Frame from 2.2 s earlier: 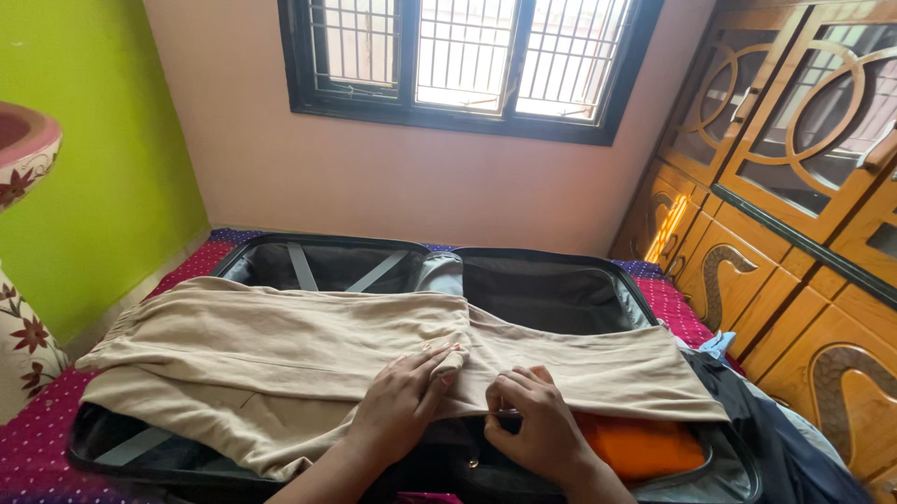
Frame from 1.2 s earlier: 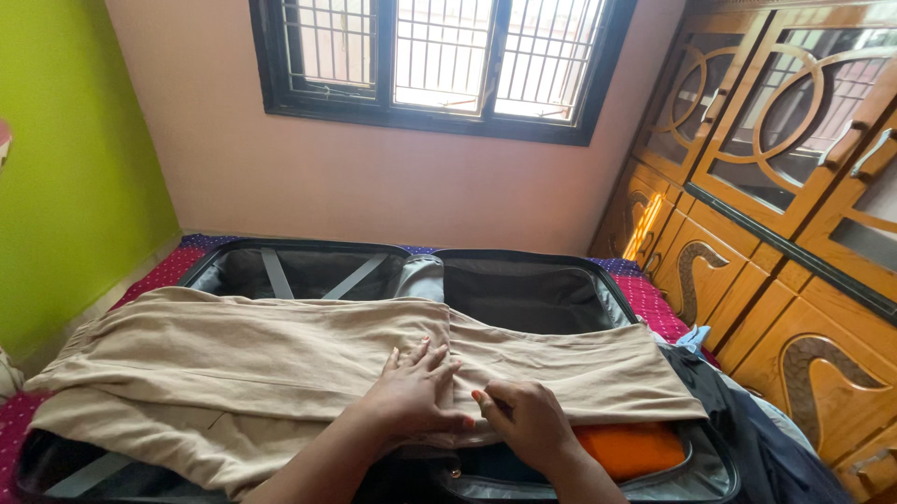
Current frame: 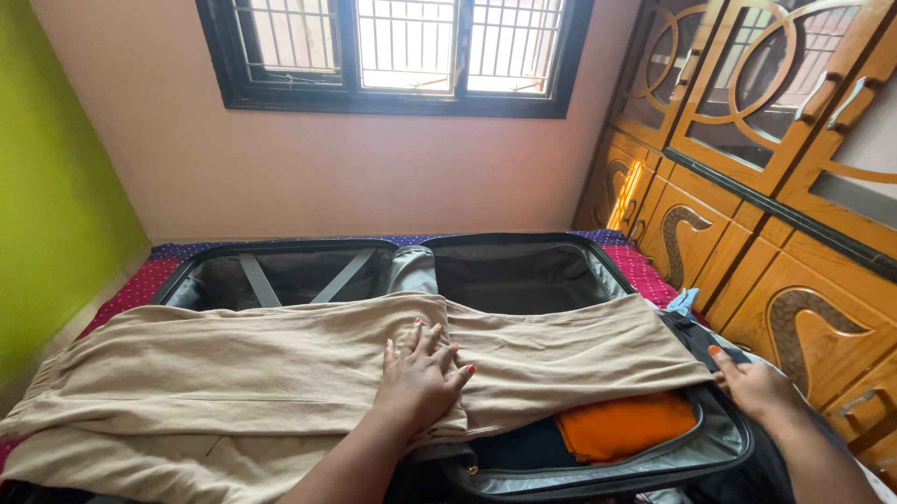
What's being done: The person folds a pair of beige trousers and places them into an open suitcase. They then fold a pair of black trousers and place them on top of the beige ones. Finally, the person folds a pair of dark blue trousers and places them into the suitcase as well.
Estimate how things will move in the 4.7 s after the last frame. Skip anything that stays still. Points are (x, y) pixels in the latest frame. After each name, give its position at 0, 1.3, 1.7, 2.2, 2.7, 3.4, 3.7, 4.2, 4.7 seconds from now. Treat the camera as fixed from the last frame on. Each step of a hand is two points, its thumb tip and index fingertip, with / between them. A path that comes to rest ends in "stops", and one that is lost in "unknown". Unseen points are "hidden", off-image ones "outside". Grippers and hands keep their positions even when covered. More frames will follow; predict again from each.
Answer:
beige trousers: (343, 371) (353, 365) (291, 382) (287, 382) (293, 375) (294, 379) (299, 376) (288, 358) (299, 370)
left hand: (471, 368)/(454, 345) (466, 368)/(454, 349) (460, 365)/(447, 342) (450, 367)/(437, 342) (390, 398)/(387, 364) (175, 405)/(190, 387) (250, 387)/(237, 348) (149, 214)/(176, 156) (278, 154)/(277, 112)
right hand: (714, 350)/(728, 371) (701, 268)/(768, 239) (491, 316)/(475, 302) (461, 377)/(447, 342) (462, 388)/(449, 353) (464, 382)/(453, 354) (473, 364)/(460, 342) (487, 340)/(475, 320) (491, 332)/(482, 314)

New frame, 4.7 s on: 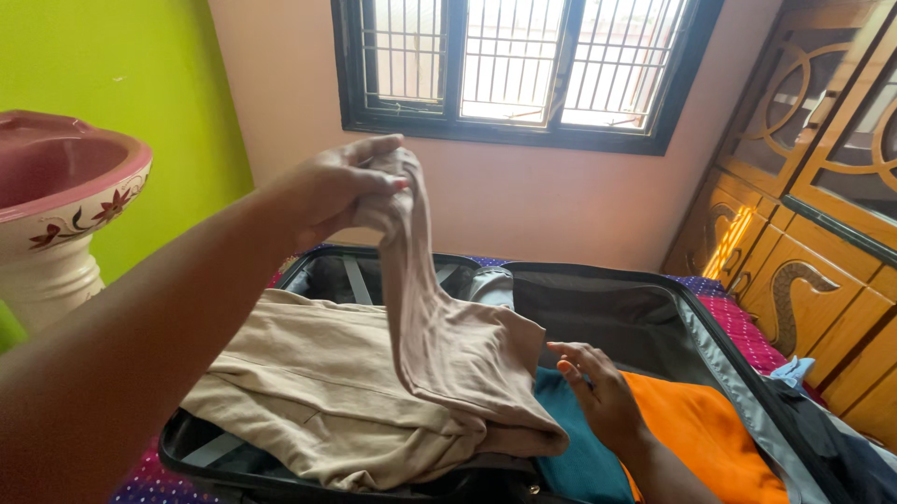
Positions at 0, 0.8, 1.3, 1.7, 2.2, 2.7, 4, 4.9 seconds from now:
beige trousers: (385, 364) (396, 382) (365, 351) (358, 355) (363, 369) (362, 375) (374, 372) (367, 375)
left hand: (396, 181)/(397, 145) (525, 46)/(535, 39) (222, 150)/(236, 118) (188, 236)/(202, 199) (187, 297)/(203, 263) (202, 329)/(215, 291) (222, 335)/(216, 313) (220, 340)/(243, 357)
right hand: (559, 362)/(552, 343) (448, 420)/(456, 382) (450, 432)/(479, 379) (445, 437)/(472, 386) (453, 452)/(468, 390) (447, 452)/(454, 422) (496, 296)/(491, 292) (495, 363)/(507, 339)

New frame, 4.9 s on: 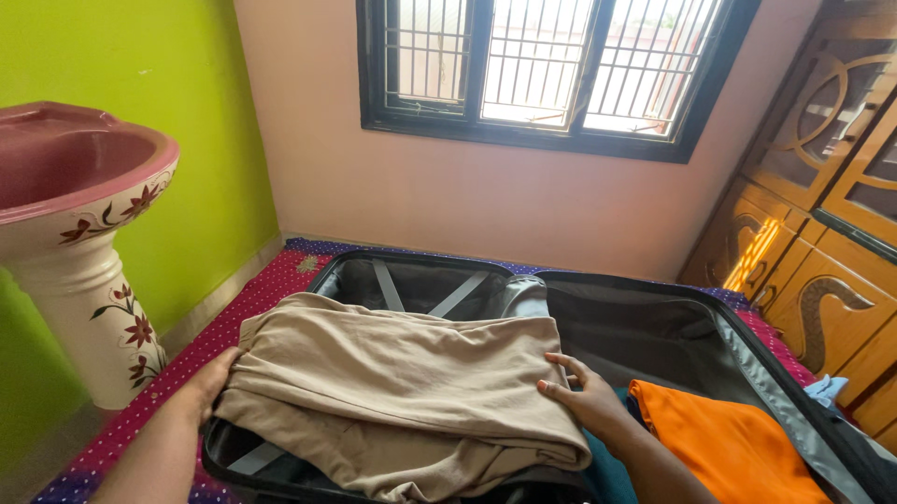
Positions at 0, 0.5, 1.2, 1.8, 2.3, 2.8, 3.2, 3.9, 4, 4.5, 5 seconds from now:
beige trousers: (399, 389) (396, 398) (393, 384) (562, 375) (623, 447) (599, 444) (623, 455) (646, 459) stops
left hand: (246, 346)/(268, 364) (233, 355)/(251, 380) (226, 307)/(215, 300) (334, 260)/(337, 246) (445, 394)/(449, 378) (413, 399)/(395, 402) (414, 407)/(420, 440) (457, 420)/(448, 415) (480, 445)/(472, 426) (481, 444)/(480, 437) (475, 396)/(470, 394)
right hand: (540, 384)/(549, 358) (536, 386)/(542, 359) (553, 380)/(549, 343) (794, 353)/(774, 306) (808, 467)/(782, 427) (742, 456)/(732, 397) (492, 450)/(497, 386) (493, 444)/(474, 405) (503, 423)/(489, 389) (505, 431)/(522, 373) (508, 431)/(525, 375)

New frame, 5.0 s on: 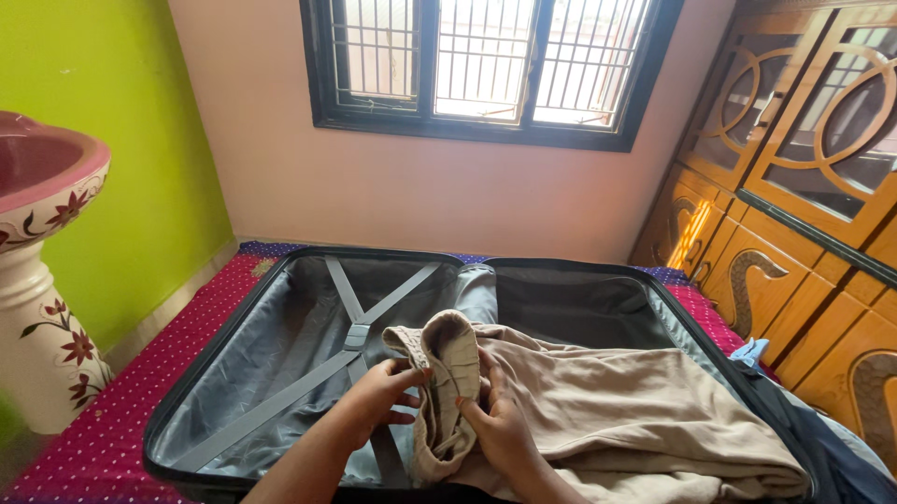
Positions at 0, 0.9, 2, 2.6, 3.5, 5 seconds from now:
beige trousers: (589, 413) (561, 405) (562, 401) (626, 412) (626, 410) (630, 430)
left hand: (428, 370)/(426, 370) (371, 336)/(404, 342) (398, 345)/(407, 341) (607, 337)/(601, 336) (524, 363)/(510, 326) (540, 425)/(555, 399)
right hand: (460, 399)/(475, 348) (393, 340)/(427, 312) (560, 357)/(517, 353) (582, 391)/(544, 384) (605, 369)/(572, 369) (712, 418)/(740, 423)

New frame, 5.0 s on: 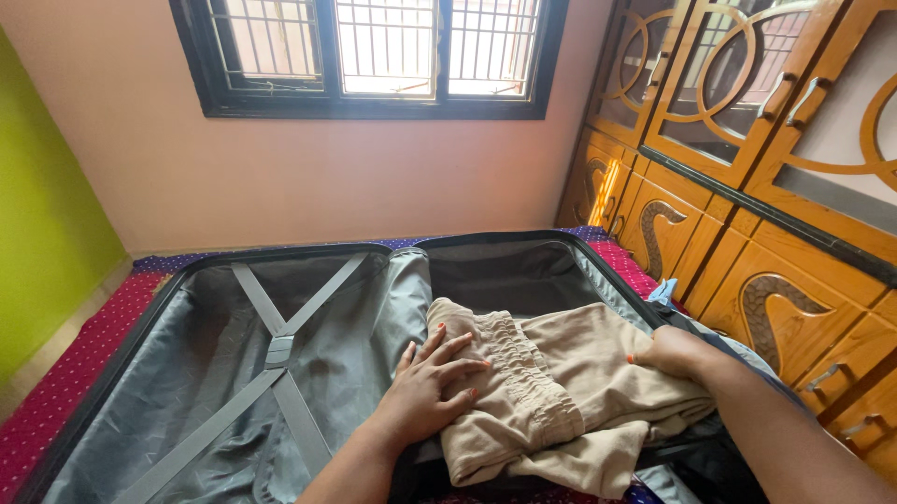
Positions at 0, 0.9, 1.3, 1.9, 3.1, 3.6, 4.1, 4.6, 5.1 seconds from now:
beige trousers: (561, 385) (493, 373) (500, 379) (501, 385) (555, 265) (511, 296) (514, 292) (516, 294) (524, 289)
left hand: (475, 400)/(487, 371) (443, 353)/(447, 345) (452, 357)/(447, 339) (444, 358)/(441, 338) (445, 365)/(431, 333) (448, 371)/(436, 342) stops
right hand: (629, 359)/(652, 358) (465, 388)/(453, 348) (463, 451)/(445, 415) (457, 496)/(472, 399) (594, 191)/(582, 207) (537, 270)/(544, 268) (545, 264)/(551, 231) (517, 281)/(522, 264) (469, 279)/(470, 258)

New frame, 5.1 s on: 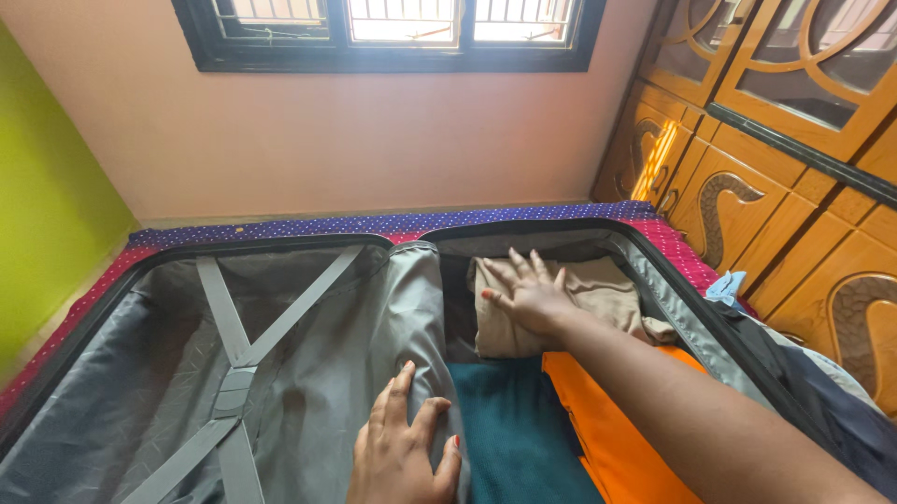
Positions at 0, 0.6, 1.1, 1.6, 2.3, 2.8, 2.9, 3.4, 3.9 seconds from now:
black trousers: (771, 357) (771, 357) (771, 357) (771, 357) (771, 357) (771, 357) (771, 357) (771, 357) (783, 377)
left hand: (452, 444)/(442, 399) (452, 441)/(443, 401) (445, 431)/(440, 397) (432, 431)/(435, 395) (428, 432)/(435, 392) (693, 439)/(669, 391) (701, 444)/(677, 389) (689, 456)/(668, 394) (691, 448)/(671, 389)
right hand: (488, 294)/(490, 264) (480, 329)/(482, 287) (541, 391)/(536, 341) (756, 432)/(770, 382) (755, 448)/(760, 405) (788, 472)/(786, 426) (800, 476)/(796, 429) (811, 454)/(775, 441) (734, 418)/(744, 401)

